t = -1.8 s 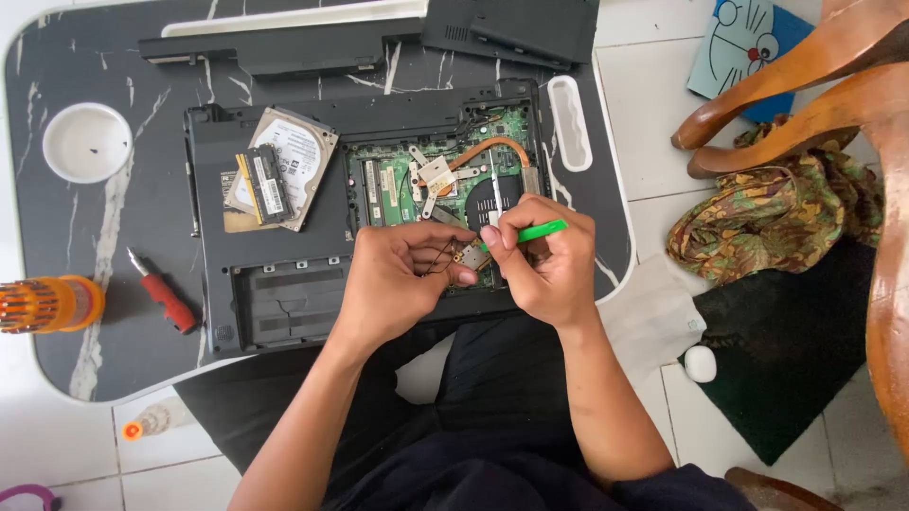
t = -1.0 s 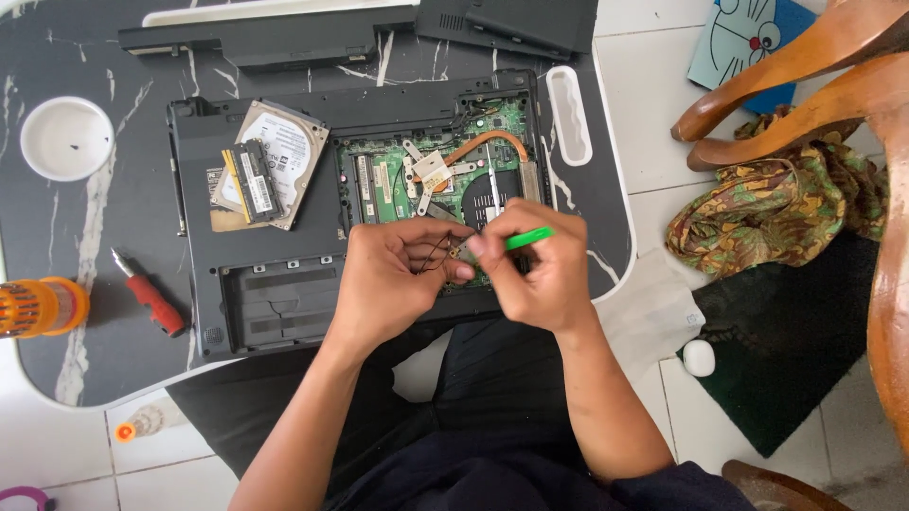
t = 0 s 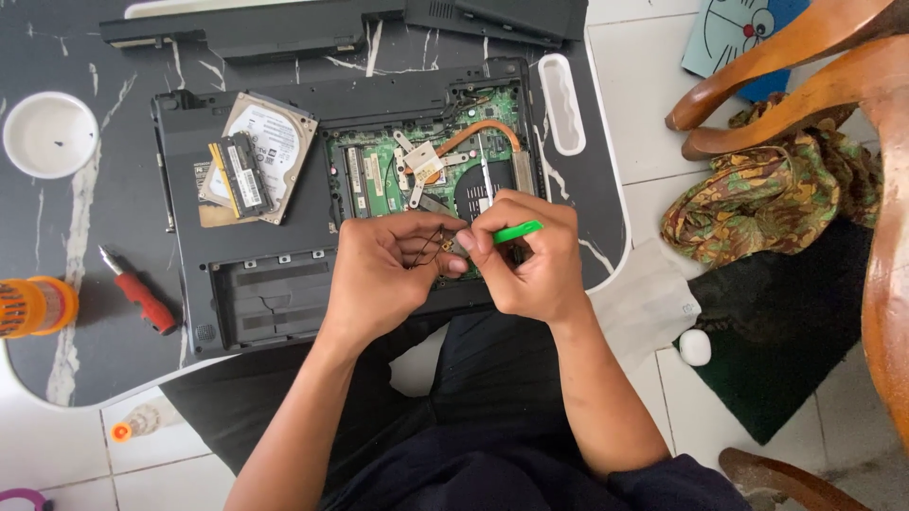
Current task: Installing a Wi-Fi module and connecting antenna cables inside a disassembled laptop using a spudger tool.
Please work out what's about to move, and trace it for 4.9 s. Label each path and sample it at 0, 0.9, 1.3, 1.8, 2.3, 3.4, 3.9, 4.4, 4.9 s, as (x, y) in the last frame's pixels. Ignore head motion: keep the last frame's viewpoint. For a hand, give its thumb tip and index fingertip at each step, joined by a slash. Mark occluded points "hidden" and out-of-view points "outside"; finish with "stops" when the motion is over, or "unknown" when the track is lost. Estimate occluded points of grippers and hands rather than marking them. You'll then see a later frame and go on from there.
green spudger tool: (507, 234) (490, 240) (494, 232) (495, 224) (494, 229) (570, 223) (562, 212) (531, 189) (531, 189)
white toothbrush: hidden hidden hidden hidden hidden (558, 249) (558, 249) (558, 234) (576, 155)
left hand: (464, 261)/(459, 225) (464, 257)/(457, 225) (460, 257)/(456, 229) (458, 260)/(456, 230) (461, 260)/(459, 230) (434, 230)/(447, 207) (437, 234)/(447, 211) (437, 234)/(447, 208) (444, 244)/(447, 209)
right hand: (456, 222)/(484, 254) (451, 227)/(468, 259) (453, 217)/(470, 254) (462, 206)/(475, 244) (464, 213)/(473, 249) (590, 210)/(551, 205) (557, 216)/(557, 209) (553, 222)/(559, 214) (574, 179)/(568, 176)

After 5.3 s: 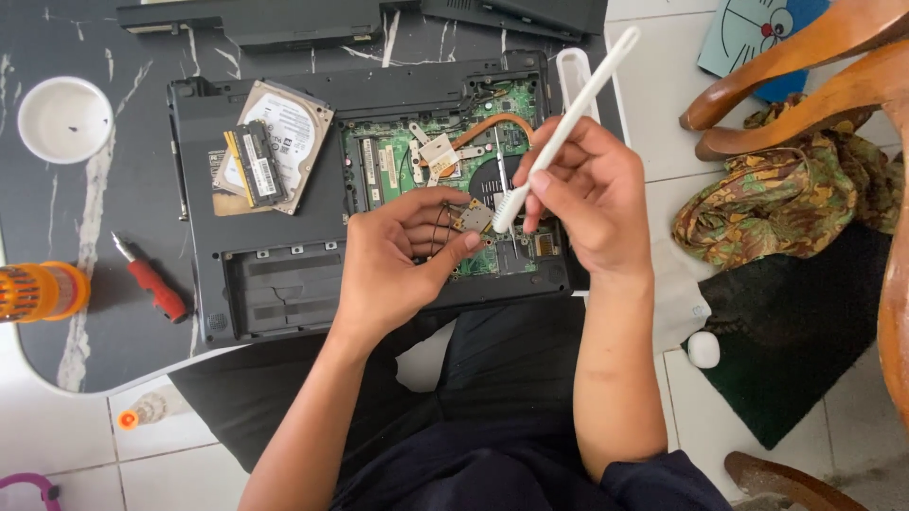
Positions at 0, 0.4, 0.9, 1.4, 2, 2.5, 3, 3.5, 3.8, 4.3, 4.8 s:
small Wi-Fi card: (476, 217) (473, 223) (478, 232) (475, 218) (472, 224) (468, 232) (471, 230) (464, 231) (465, 232) (464, 231) (471, 226)
white toothbrush: (565, 128) (561, 156) (555, 158) (555, 181) (526, 202) (516, 218) (526, 215) (511, 217) (514, 216) (508, 215) (532, 196)
left hand: (474, 239)/(469, 198) (470, 235)/(471, 204) (467, 240)/(468, 204) (468, 228)/(462, 202) (454, 216)/(456, 203) (450, 217)/(451, 220) (452, 218)/(453, 221) (443, 209)/(451, 219) (436, 213)/(452, 221) (440, 216)/(448, 224) (447, 222)/(450, 226)
right hand: (538, 176)/(545, 141) (525, 177)/(548, 161) (505, 178)/(535, 163) (517, 197)/(530, 190) (478, 229)/(482, 222) (471, 234)/(475, 232) (471, 230)/(480, 226) (462, 230)/(471, 230) (463, 228)/(471, 231) (461, 230)/(472, 232) (472, 231)/(487, 232)

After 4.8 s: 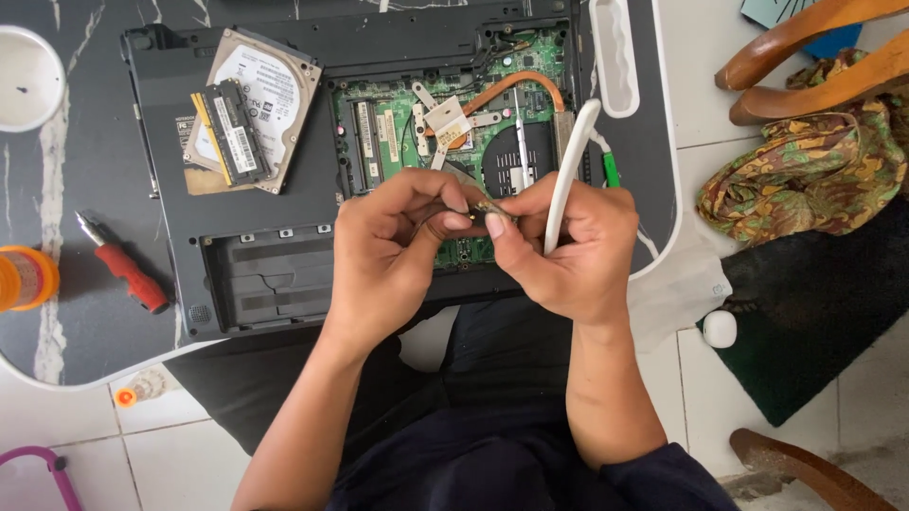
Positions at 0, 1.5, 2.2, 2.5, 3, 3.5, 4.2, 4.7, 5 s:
white toothbrush: (565, 179) (635, 156) (630, 160) (627, 158) (636, 166) (613, 175) (649, 172) stops
left hand: (460, 204)/(465, 212) (470, 213)/(460, 193) (475, 219)/(465, 206) (472, 218)/(462, 201) stops
right hand: (490, 217)/(507, 218) (531, 206)/(602, 160) (535, 191)/(561, 187) (523, 198)/(549, 191) (525, 201)/(549, 197) (510, 223)/(530, 214) (534, 196)/(557, 190) (537, 210)/(560, 200) (537, 205)/(560, 199)

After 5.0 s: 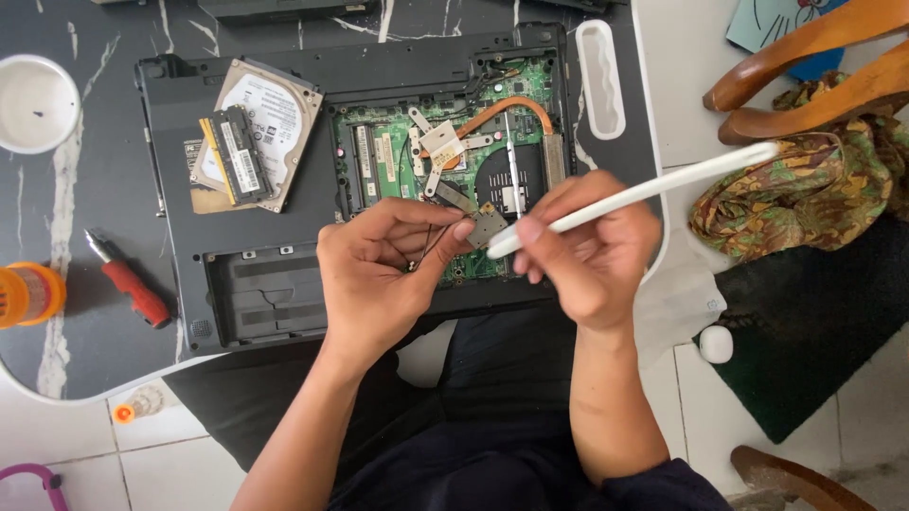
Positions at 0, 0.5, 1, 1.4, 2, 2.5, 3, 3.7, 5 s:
white toothbrush: (631, 196) (630, 155) (587, 163) (597, 164) (593, 165) (580, 166) (583, 168) (595, 165) (593, 155)
left hand: (464, 236)/(454, 223) (461, 230)/(450, 214) (465, 230)/(460, 214) (448, 242)/(438, 235) (457, 252)/(445, 238) (461, 225)/(463, 209) stops
right hand: (527, 227)/(548, 221) (576, 204)/(567, 234) (495, 245)/(497, 228) (507, 218)/(517, 217) (500, 224)/(507, 224) (498, 223)/(497, 226) (498, 226)/(497, 226) (504, 214)/(507, 217) (497, 219)/(504, 225)

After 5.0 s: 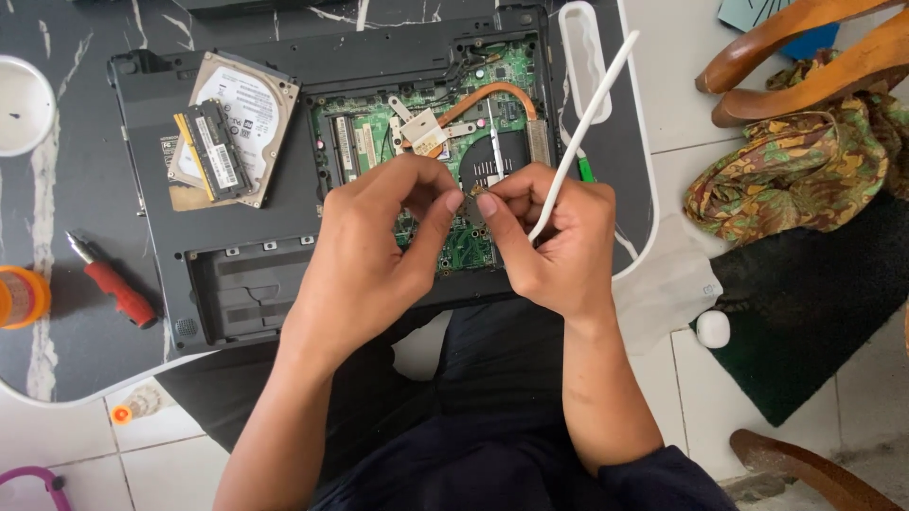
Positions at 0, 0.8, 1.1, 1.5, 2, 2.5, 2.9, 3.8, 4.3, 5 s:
small Wi-Fi card: (476, 206) (472, 201) (465, 200) (471, 201) (476, 209) (474, 212) (470, 212) (462, 209) (458, 220) (465, 222)
white toothbrush: (578, 136) (573, 138) (566, 136) (569, 131) (574, 142) (572, 138) (566, 141) (546, 130) (526, 130) (516, 133)
thin black antenna cables: hidden hidden hidden hidden hidden hidden (432, 219) (400, 207) (412, 207) (444, 200)
left hand: (450, 207)/(447, 196) (438, 203)/(451, 196) (443, 187)/(446, 183) (418, 203)/(439, 201) (423, 217)/(438, 194) (411, 196)/(424, 181) (432, 194)/(436, 187) (442, 199)/(436, 184) (446, 201)/(446, 187) (445, 228)/(440, 214)
right hand: (483, 206)/(489, 212) (481, 202)/(482, 198) (479, 203)/(479, 197) (482, 198)/(482, 198) (488, 199)/(488, 200) (485, 203)/(485, 200) (482, 204)/(482, 204) (481, 198)/(477, 208) (467, 206)/(464, 192) (470, 205)/(473, 199)

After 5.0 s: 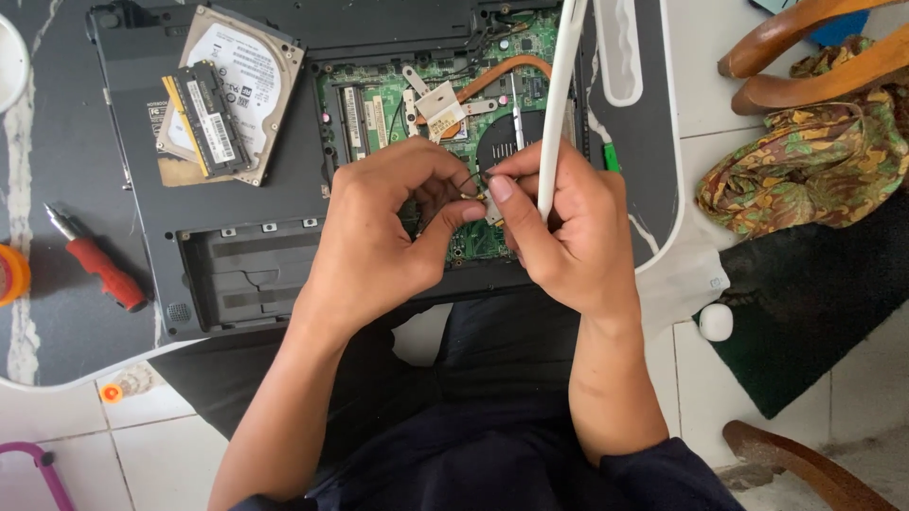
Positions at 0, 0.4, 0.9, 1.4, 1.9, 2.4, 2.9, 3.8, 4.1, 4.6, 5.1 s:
white toothbrush: (555, 111) (547, 115) (550, 119) (565, 104) (559, 114) (555, 115) (568, 126) (549, 155) (609, 139) (613, 153) hidden
thin black antenna cables: (470, 182) (448, 202) (450, 196) (452, 182) (449, 193) (437, 194) (428, 192) (435, 187) stops
left hand: (468, 212)/(465, 198) (443, 210)/(466, 194) (446, 208)/(468, 189) (469, 196)/(468, 181) (470, 221)/(482, 204) (480, 219)/(483, 185) (480, 222)/(474, 184) (476, 223)/(478, 170) (477, 219)/(474, 173) (471, 214)/(469, 164) (470, 214)/(467, 165)
right hand: (497, 188)/(501, 182) (494, 189)/(499, 176) (496, 188)/(499, 177) (510, 178)/(508, 176) (512, 187)/(509, 188) (507, 188)/(504, 188) (551, 178)/(531, 154) (534, 220)/(531, 214) (580, 186)/(579, 141) (605, 171)/(613, 129) (603, 160)/(608, 121)

